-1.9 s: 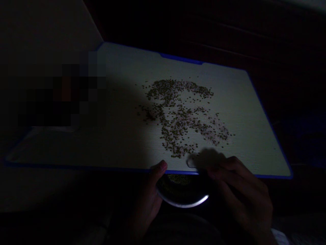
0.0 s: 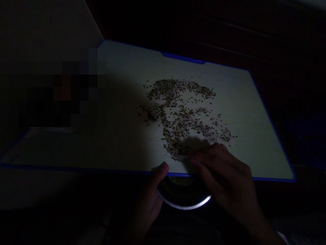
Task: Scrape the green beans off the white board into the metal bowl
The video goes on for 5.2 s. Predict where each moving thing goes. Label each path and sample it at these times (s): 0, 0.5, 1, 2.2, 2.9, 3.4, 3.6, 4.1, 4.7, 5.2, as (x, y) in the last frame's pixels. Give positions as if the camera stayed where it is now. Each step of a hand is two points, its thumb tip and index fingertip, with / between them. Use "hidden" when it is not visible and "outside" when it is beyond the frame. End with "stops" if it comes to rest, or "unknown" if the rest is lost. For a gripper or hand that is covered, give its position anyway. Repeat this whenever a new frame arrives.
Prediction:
small clear scraper: (182, 156) (204, 131) (226, 121) (222, 92) (189, 99) (183, 119) (184, 127) (190, 146) (213, 155) (197, 166)
metal bowl: (186, 189) (187, 189) (187, 189) (185, 186) (193, 189) (198, 190) (199, 191) (199, 195) (187, 191) (185, 190)
pile of green beans: (181, 118) (181, 118) (181, 119) (179, 120) (180, 122) (174, 120) (173, 120) (175, 121) stops
left hand: (167, 163)/(168, 160) (168, 162)/(165, 151) (166, 163)/(165, 157) (163, 164)/(162, 162) unknown
right hand: (196, 164)/(188, 160) (215, 140)/(212, 134) (243, 124)/(241, 122) (230, 88)/(229, 91) (195, 94)/(191, 96) (198, 129)/(188, 126) (201, 137)/(189, 133) (211, 156)/(198, 150) (237, 166)/(228, 162) (220, 180)/(211, 168)

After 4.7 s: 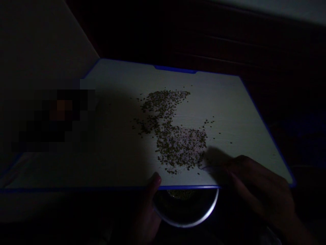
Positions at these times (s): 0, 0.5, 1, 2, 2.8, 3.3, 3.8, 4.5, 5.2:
small clear scraper: (207, 165) (192, 178) (205, 160) (191, 168) (183, 170) (184, 168) (180, 168) (182, 177) (209, 160)
right hand: (231, 176)/(222, 172) (216, 191)/(206, 180) (220, 173)/(212, 168) (215, 177)/(204, 170) (207, 180)/(192, 171) (208, 176)/(196, 169) (201, 176)/(190, 169) (208, 191)/(195, 186) (233, 171)/(225, 167)

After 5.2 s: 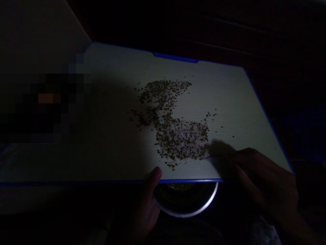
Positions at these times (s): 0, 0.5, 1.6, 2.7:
small clear scraper: (210, 154) (209, 155) (204, 159) (196, 170)
right hand: (235, 164)/(227, 161) (231, 167)/(222, 163) (230, 171)/(219, 168) (223, 182)/(212, 176)

